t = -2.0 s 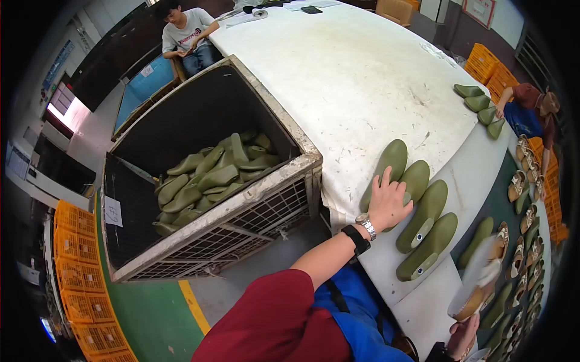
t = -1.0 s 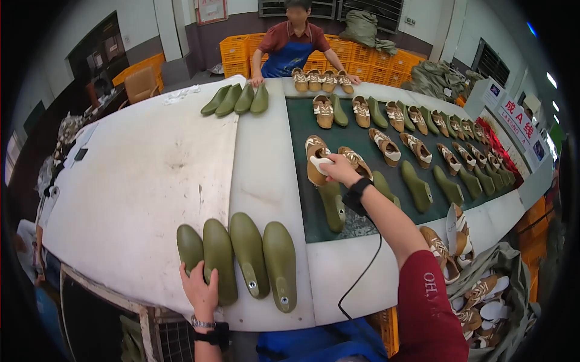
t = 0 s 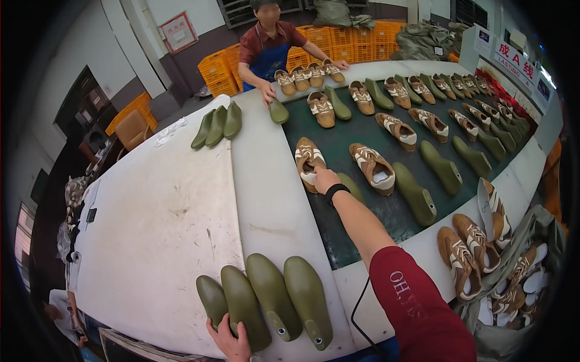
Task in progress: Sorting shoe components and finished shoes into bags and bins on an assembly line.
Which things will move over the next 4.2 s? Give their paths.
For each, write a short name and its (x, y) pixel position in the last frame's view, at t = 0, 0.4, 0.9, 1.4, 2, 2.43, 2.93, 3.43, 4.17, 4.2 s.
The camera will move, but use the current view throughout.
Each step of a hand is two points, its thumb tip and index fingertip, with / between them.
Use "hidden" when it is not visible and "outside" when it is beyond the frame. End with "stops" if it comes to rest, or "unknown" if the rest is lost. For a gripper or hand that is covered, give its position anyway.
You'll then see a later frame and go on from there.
brown and white sneaker upper: (310, 163) (311, 167) (324, 170) stops
brown and white sneaker upper: (492, 208) (492, 208) (492, 208) (492, 208) (492, 208) (492, 208) (492, 208) (489, 212) (397, 284) (390, 284)
green shoe last: (214, 303) (214, 303) (214, 303) (214, 303) (214, 303) (213, 302) (234, 302) (227, 294) stops
left hand: (242, 324)/(227, 315) (238, 324)/(225, 316) (238, 315)/(226, 308) (229, 315)/(218, 308) (228, 313)/(219, 304) (220, 317)/(203, 302) (237, 316)/(220, 298) (254, 310)/(239, 297) (259, 314)/(243, 301) (260, 315)/(243, 302)
right hand: (317, 176)/(316, 174) (319, 183)/(318, 179) (371, 258)/(365, 245) (518, 288)/(520, 284) (493, 295)/(496, 293) (495, 289)/(496, 282) (357, 321)/(350, 300) (494, 224)/(495, 217) (428, 310)/(430, 302) (437, 303)/(438, 295)

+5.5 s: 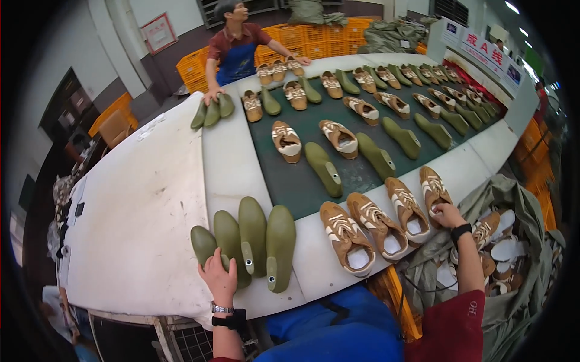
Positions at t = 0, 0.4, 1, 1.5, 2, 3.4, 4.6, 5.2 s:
green shoe last: (280, 247) (280, 247) (281, 242) (279, 242) (276, 200) (291, 183) (282, 183) (277, 189)
right hand: (435, 214)/(436, 209) (325, 271)/(316, 259) (278, 279)/(278, 271) (277, 281)/(277, 271) (284, 215)/(279, 203) (336, 254)/(328, 243) (291, 197)/(289, 186) (266, 234)/(263, 224)

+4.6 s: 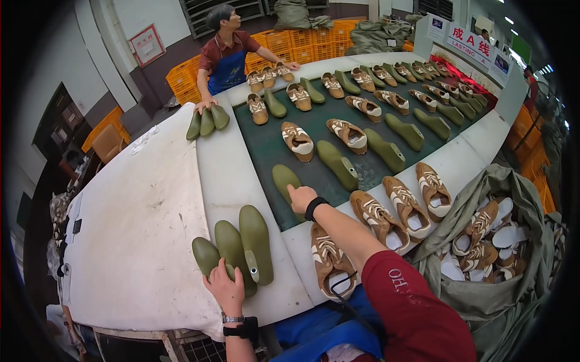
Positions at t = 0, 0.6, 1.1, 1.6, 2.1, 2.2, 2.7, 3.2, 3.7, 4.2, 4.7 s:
brown and white sneaker upper: (332, 262) (332, 262) (336, 257) (328, 244) (283, 169) (277, 165) (266, 150) stops
green shoe last: (289, 188) (305, 183) stops
green shoe last: (256, 244) (256, 244) (256, 244) (256, 244) (256, 244) (256, 244) (256, 244) (256, 244) (249, 234) (259, 224) (259, 223)
green shoe last: (208, 261) (208, 261) (208, 261) (208, 261) (208, 261) (208, 261) (208, 261) (207, 262) (211, 269) (222, 260) (222, 259)
right hand: (297, 202)/(294, 191) (276, 240)/(272, 230) (350, 305)/(344, 294) (343, 268)/(343, 259) (273, 171)/(275, 165) (271, 168)/(270, 161) (270, 180)/(264, 173) (237, 273)/(234, 262) (235, 266)/(228, 256) (244, 244)/(241, 242) (245, 244)/(245, 243)

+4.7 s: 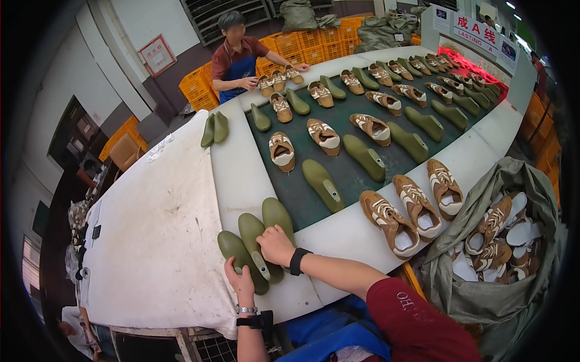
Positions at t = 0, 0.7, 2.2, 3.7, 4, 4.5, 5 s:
left hand: (245, 268)/(234, 260) (245, 269)/(234, 260) outside outside outside unknown

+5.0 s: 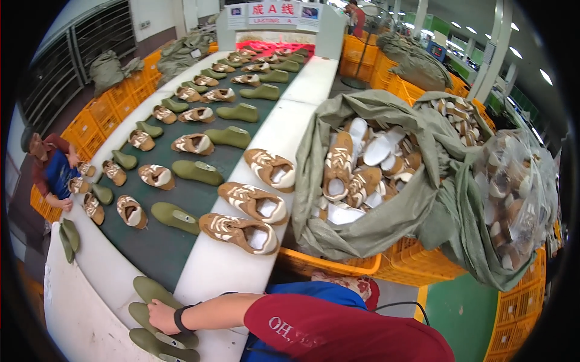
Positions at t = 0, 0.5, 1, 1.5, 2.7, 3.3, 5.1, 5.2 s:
green shoe last: (156, 295) (155, 296) (155, 296) (154, 297) (162, 294) (166, 265) (174, 229) (174, 229)
green shoe last: (163, 347) (163, 347) (163, 347) (163, 347) (163, 347) (163, 347) (151, 348) (151, 349)
right hand: (162, 327)/(161, 323) (161, 327)/(160, 323) (162, 327)/(161, 324) (162, 329)/(161, 325) (164, 326)/(164, 324) (157, 270)/(152, 265) (190, 358)/(170, 353) (189, 361)/(167, 357)

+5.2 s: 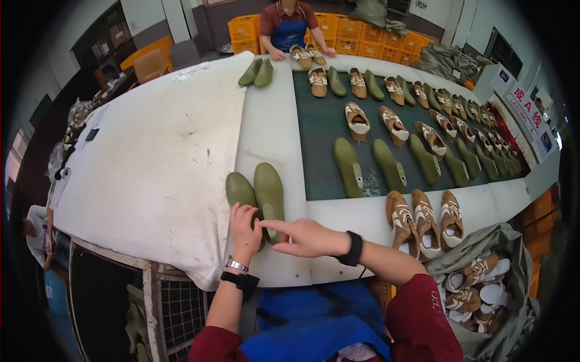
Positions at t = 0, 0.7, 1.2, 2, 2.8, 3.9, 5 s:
brown and white sneaker upper: (401, 224) (401, 224) (401, 224) (356, 218) (322, 124) (329, 125) (329, 125)
green shoe last: (269, 199) (269, 199) (269, 199) (269, 199) (269, 199) (261, 192) (304, 160)
left hand: (255, 220)/(255, 211) (254, 222)/(252, 213) (251, 222)/(249, 212) (249, 223)/(248, 213) (252, 230)/(250, 220) (235, 211)/(237, 206) (236, 209)/(236, 205)
right hand: (277, 251)/(264, 228) outside outside (376, 234)/(377, 233) (320, 151)/(320, 142) (262, 220)/(258, 214) (306, 183)/(304, 183)

